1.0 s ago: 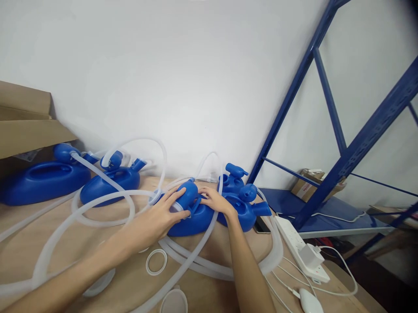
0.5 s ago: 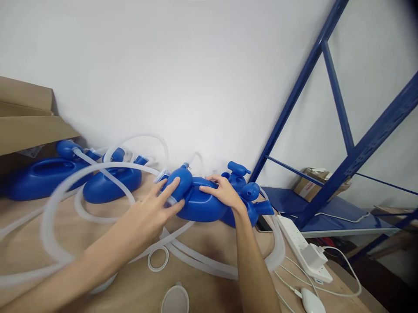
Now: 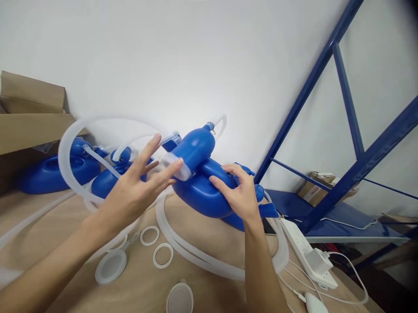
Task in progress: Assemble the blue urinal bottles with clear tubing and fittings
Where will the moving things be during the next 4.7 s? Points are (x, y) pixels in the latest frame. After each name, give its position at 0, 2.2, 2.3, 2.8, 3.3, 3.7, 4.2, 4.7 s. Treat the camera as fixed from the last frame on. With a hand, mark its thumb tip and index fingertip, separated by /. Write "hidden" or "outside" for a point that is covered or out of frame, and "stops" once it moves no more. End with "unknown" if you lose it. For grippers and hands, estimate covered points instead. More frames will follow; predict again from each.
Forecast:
blue urinal bottle: (206, 190) (147, 186) (148, 186) (154, 186) stops
blue urinal bottle: (239, 219) (239, 219) (239, 219) (239, 219) (214, 212) (199, 216) (199, 221) (204, 230)
blue funnel receiver: (259, 193) (259, 193) (259, 193) (259, 193) (231, 188) (214, 187) (213, 189) (217, 195)
white plastic ring: (150, 236) (150, 236) (150, 236) (150, 236) (156, 232) (182, 180) (199, 182) (203, 191)
right hand: (210, 176)/(217, 175) (155, 200)/(158, 180) (164, 201)/(163, 189) (264, 182)/(263, 181) (236, 202)/(229, 182) (213, 200)/(214, 179) (213, 201)/(211, 180) (219, 203)/(214, 185)

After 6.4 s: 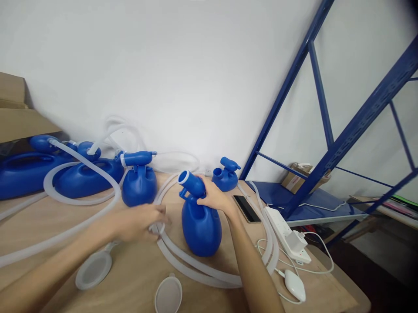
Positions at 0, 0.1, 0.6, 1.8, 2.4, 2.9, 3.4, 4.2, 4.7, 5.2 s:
blue urinal bottle: (201, 226) (203, 225) (197, 221) (196, 217) (195, 220) (195, 218) (196, 216) (198, 221) stops
blue funnel receiver: (193, 184) (191, 185) (201, 188) (203, 174) (199, 174) (205, 175) (204, 175) (198, 178) stops
white plastic ring: (183, 177) (182, 177) (205, 182) hidden hidden hidden hidden hidden hidden hidden
white plastic ring: (157, 228) (162, 202) (177, 179) hidden hidden (167, 200) (168, 192) hidden hidden (168, 203)
clear lid with tab: (93, 270) (93, 270) (93, 270) (93, 270) (93, 270) (93, 270) (126, 242) (170, 205) (176, 205) (166, 193)
left hand: (157, 227)/(170, 221) (164, 209)/(168, 205) (180, 180)/(173, 186) (179, 209)/(185, 203) (180, 221)/(192, 204) (130, 238)/(145, 218) unknown
right hand: (199, 201)/(193, 175) (198, 200)/(191, 176) (192, 203)/(192, 181) (196, 183)/(200, 177) (194, 183)/(198, 179) (197, 181)/(205, 176) (196, 182)/(206, 176) (194, 186)/(197, 177) stops

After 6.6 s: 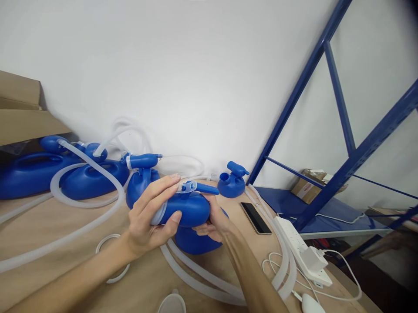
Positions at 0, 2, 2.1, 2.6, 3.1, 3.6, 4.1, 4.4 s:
blue funnel receiver: (185, 210) (179, 209) (183, 206) (181, 207) (181, 208) (188, 215) (194, 220) (195, 224)
clear lid with tab: (159, 211) (150, 200) (156, 197) (163, 206) (163, 206) (168, 217) hidden hidden
left hand: (177, 206)/(181, 184) (173, 185)/(186, 187) (179, 187)/(188, 186) (177, 193)/(178, 201) (184, 198)/(185, 198) (187, 205)/(195, 206) (190, 212)/(199, 208) (191, 214)/(197, 211)

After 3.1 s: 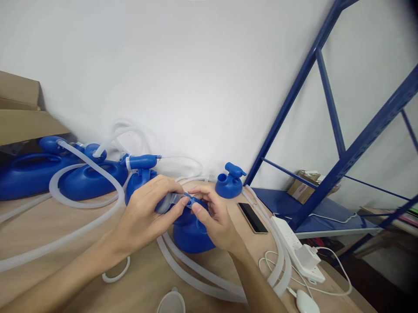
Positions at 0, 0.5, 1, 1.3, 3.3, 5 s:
blue funnel receiver: (182, 206) (188, 212) (194, 217) (194, 220) (131, 227) (131, 227)
clear lid with tab: (166, 203) (171, 212) hidden hidden (118, 214) (118, 214)
clear corrugated tube: (202, 286) (202, 286) (202, 286) (202, 286) (153, 250) (29, 227)
left hand: (185, 197)/(185, 197) (187, 204)/(195, 204) (190, 211)/(198, 206) (191, 212)/(196, 209) (159, 172)/(154, 176) (111, 157)/(125, 160)
right hand: (192, 204)/(186, 192) (190, 215)/(197, 202) (194, 220)/(202, 212) (200, 222)/(202, 218) (175, 306)/(159, 300) outside/(306, 309)

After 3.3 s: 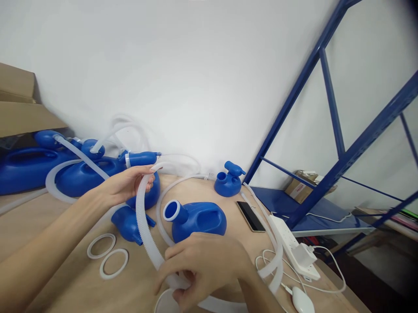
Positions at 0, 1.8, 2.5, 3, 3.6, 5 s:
blue urinal bottle: (199, 223) (199, 223) (198, 227) (198, 229) stops
clear corrugated tube: (152, 248) (23, 224) (175, 282) (168, 277) (148, 271) (148, 261)
left hand: (159, 170)/(154, 174) (110, 153)/(124, 157) unknown
right hand: (174, 304)/(157, 298) outside/(305, 308) (208, 225)/(204, 215) (191, 227)/(182, 208) (188, 228)/(184, 208) (189, 231)/(182, 211)

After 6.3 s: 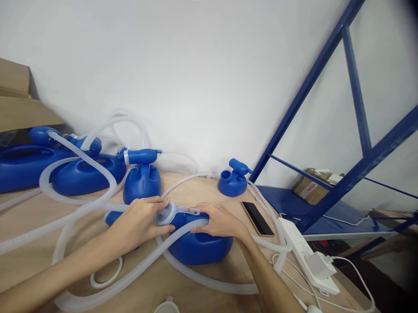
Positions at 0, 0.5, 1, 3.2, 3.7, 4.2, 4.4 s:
blue funnel receiver: (115, 220) (115, 220) (115, 220) (115, 220) (126, 232) (139, 226) (144, 226)
clear corrugated tube: (137, 272) (143, 282) (146, 280) hidden (281, 246) (295, 268) (286, 277)
left hand: (172, 224)/(169, 208) (185, 211)/(183, 214) (186, 208)/(177, 213) unknown
right hand: (188, 232)/(183, 212) (189, 209)/(184, 209) (186, 214)/(183, 207) (280, 191)/(272, 189) (261, 189)/(265, 179) (260, 180)/(256, 174) (246, 188)/(237, 182)

